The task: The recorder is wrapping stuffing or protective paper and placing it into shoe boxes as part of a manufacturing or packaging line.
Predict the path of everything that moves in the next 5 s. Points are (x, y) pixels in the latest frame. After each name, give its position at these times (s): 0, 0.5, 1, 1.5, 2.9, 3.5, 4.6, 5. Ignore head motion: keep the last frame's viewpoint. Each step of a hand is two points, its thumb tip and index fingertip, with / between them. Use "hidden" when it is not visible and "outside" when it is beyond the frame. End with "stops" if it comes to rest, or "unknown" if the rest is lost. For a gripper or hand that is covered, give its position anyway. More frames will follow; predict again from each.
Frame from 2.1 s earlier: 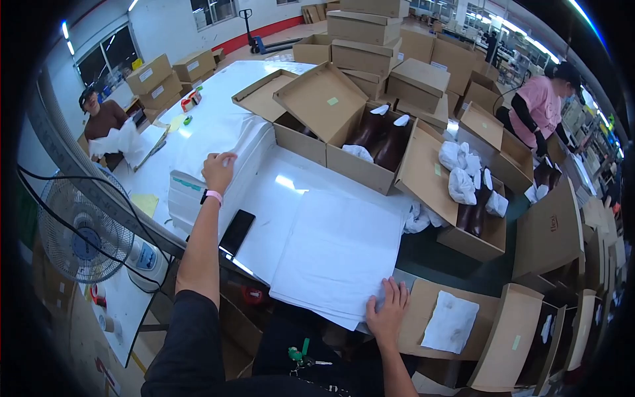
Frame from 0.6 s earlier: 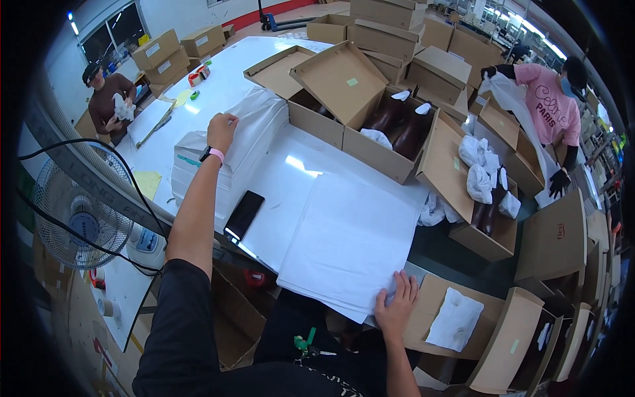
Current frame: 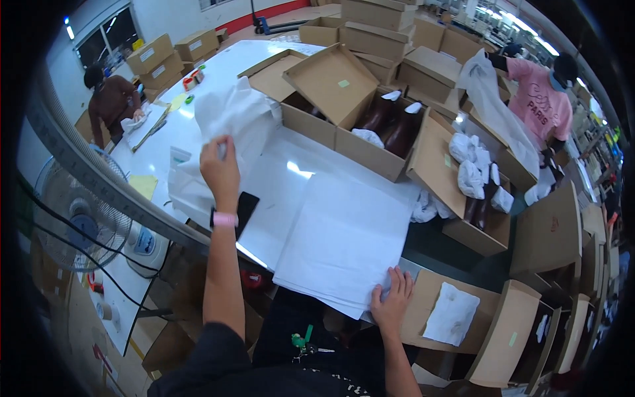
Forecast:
white tissue paper sheet: (233, 129) (414, 240) (375, 246) (374, 267) (372, 268) (350, 245) (346, 235) (349, 231)
left hand: (229, 140)/(226, 140) (381, 300)/(383, 293) (338, 274)/(332, 254) (332, 265)/(350, 266) (328, 271)/(331, 262) (302, 274)/(306, 272) (316, 262)/(322, 249) (314, 256)/(318, 246)
right hand: (382, 289)/(394, 272) (367, 306)/(396, 271) (341, 305)/(361, 282) (344, 310)/(391, 289) (370, 304)/(371, 280) (339, 276)/(336, 256) (336, 265)/(334, 248) (326, 274)/(337, 244)

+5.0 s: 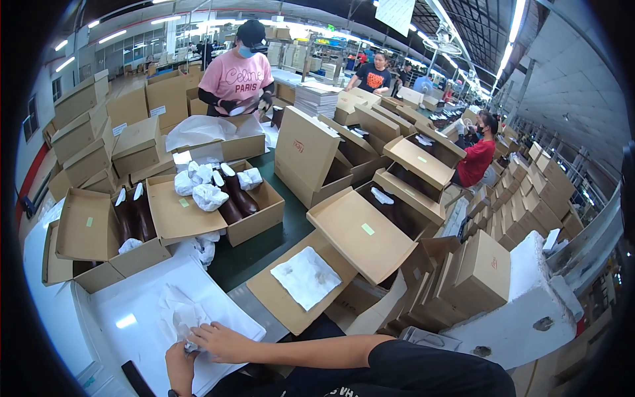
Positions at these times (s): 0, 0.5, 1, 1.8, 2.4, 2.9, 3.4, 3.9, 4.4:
white tissue paper sheet: (185, 318) (180, 313) (180, 309) (190, 326) (199, 334) (186, 328) (166, 330) (172, 346) (206, 342)
left hand: (194, 355)/(187, 346) (188, 346)/(174, 334) (197, 340)/(181, 322) (198, 355)/(187, 338) (200, 347)/(192, 335) (183, 329)/(177, 320) (169, 328)/(165, 319) (197, 352)/(194, 347) (230, 347)/(217, 328)
right hand: (211, 356)/(187, 333) (199, 336)/(193, 329) (190, 326)/(189, 311) (209, 343)/(193, 331) (207, 342)/(206, 333) (193, 327)/(191, 323) (180, 330)/(173, 320) (202, 353)/(189, 332) (235, 366)/(222, 346)

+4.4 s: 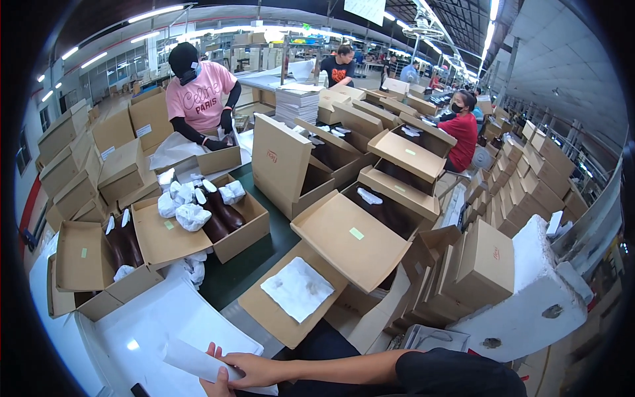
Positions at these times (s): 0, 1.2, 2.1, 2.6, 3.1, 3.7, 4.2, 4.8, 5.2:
white tissue paper sheet: (200, 363) (223, 374) (254, 379) (253, 374) (266, 384) (241, 367) (250, 370) (249, 388) (256, 384)
left hand: (222, 367)/(210, 348) (234, 388)/(229, 371) (250, 390)/(250, 371) (270, 393)/(268, 380) (255, 380)/(252, 371) (247, 370)/(231, 361) (249, 377)/(223, 366) outside/(229, 379) (259, 393)/(244, 371)
right hand: (231, 385)/(217, 365) outside (234, 376)/(233, 339) (234, 357)/(226, 360) (261, 386)/(237, 374) (253, 382)/(237, 355) (256, 372)/(250, 360) (256, 393)/(238, 380) (266, 392)/(246, 371)

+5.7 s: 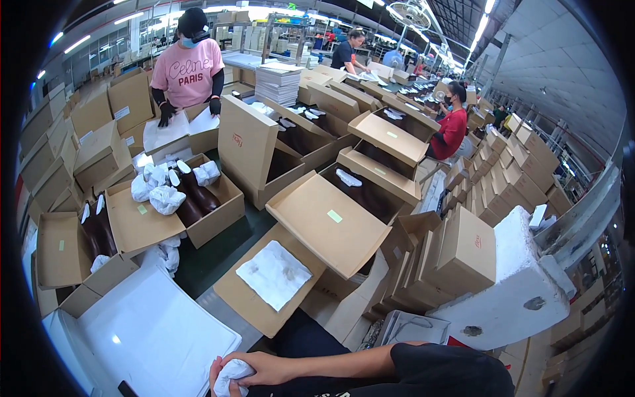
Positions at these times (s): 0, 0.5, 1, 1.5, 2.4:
left hand: (232, 379)/(218, 362) (230, 380)/(220, 364) (257, 377)/(217, 358) (247, 390)/(204, 358) (252, 380)/(229, 349)
right hand: (240, 381)/(222, 363) (240, 383)/(225, 367) (237, 379)/(224, 362) outside/(214, 364) (238, 353)/(238, 365)

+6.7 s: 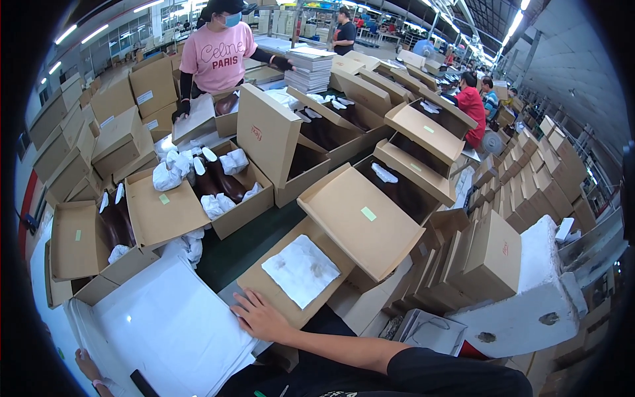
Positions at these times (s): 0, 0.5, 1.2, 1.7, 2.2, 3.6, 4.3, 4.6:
white tissue paper sheet: (79, 332) (86, 331) (101, 326) (182, 308) (186, 335) (175, 325) (182, 321) (182, 322)
right hand: (240, 319)/(234, 306) (238, 322)/(232, 308) (228, 333)/(216, 302) (217, 358)/(197, 337) (219, 383)/(198, 354) (217, 355)/(197, 345) (222, 357)/(206, 348) (222, 363)/(202, 348)

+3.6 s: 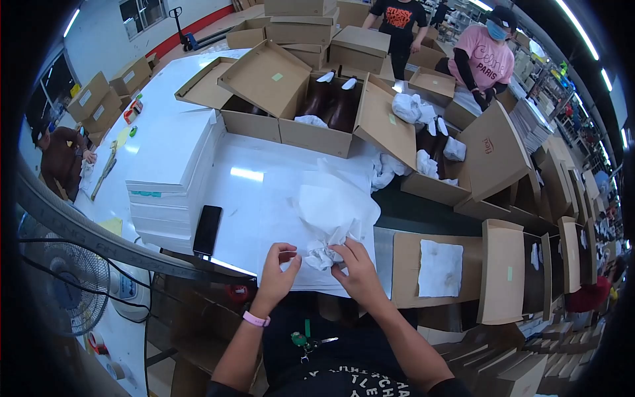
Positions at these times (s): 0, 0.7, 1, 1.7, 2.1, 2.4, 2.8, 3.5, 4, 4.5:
white tissue paper sheet: (329, 218) (328, 220) (327, 220) (328, 215) (321, 211) (318, 212) (316, 216) (307, 214) (305, 210) (314, 207)
left hand: (299, 260)/(297, 246) (300, 278)/(297, 271) (297, 270)/(295, 265) (314, 265)/(319, 247) (313, 256)/(314, 241) (314, 252)/(312, 240) (314, 252)/(313, 241) (312, 250)/(313, 240) (312, 243)/(310, 243) (319, 241)/(319, 224)
right hand: (334, 270)/(332, 249) (327, 274)/(326, 256) (322, 279)/(325, 254) (327, 261)/(325, 240) (325, 270)/(326, 236) (326, 261)/(326, 235) (339, 217)/(350, 200) (321, 219)/(321, 202) (319, 238)/(321, 212) (326, 233)/(328, 223)

